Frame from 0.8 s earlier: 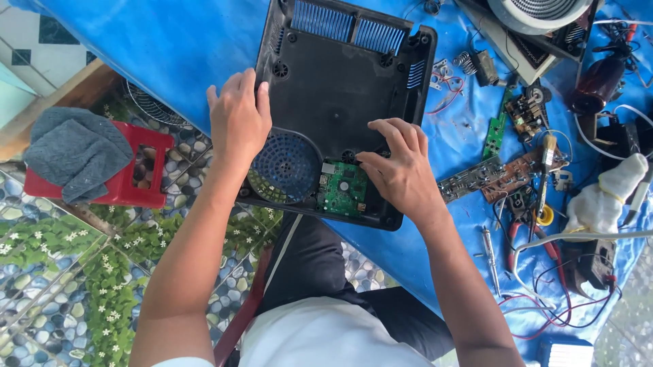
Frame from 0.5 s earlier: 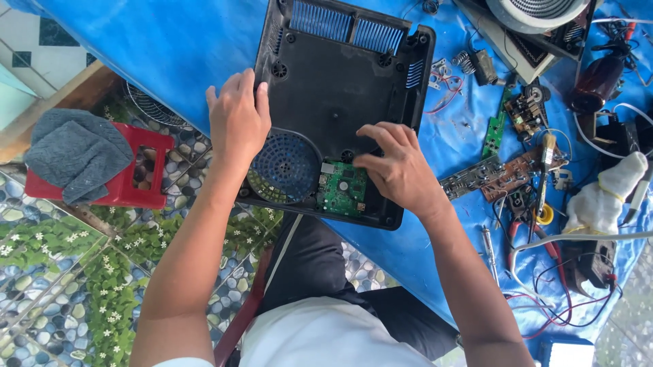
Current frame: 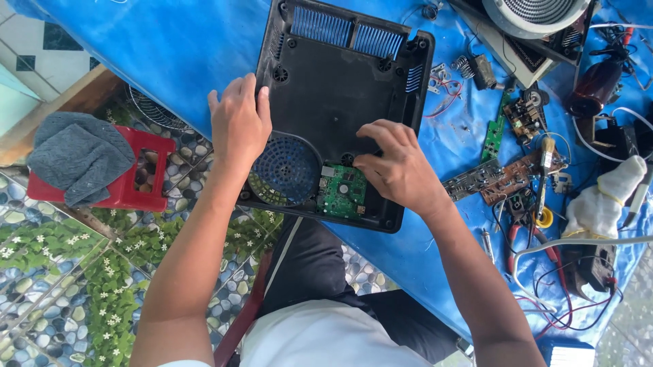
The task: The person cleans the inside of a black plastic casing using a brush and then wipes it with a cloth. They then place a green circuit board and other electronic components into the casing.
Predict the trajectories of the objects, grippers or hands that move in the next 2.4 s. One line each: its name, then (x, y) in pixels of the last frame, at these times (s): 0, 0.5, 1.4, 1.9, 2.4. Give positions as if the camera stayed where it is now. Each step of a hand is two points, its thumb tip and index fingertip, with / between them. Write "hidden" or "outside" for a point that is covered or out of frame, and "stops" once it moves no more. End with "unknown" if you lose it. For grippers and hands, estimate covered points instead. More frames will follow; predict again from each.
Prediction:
long dark circuit board: (470, 180) (470, 180) (470, 180) (530, 180) (368, 135)
left hand: (266, 88)/(254, 76) (265, 89)/(256, 78) (268, 91)/(255, 78) (268, 90)/(255, 77) (261, 90)/(265, 107)
right hand: (356, 160)/(357, 164) (404, 198)/(403, 188) (469, 193)/(512, 161) (522, 185)/(573, 167) (376, 137)/(413, 115)

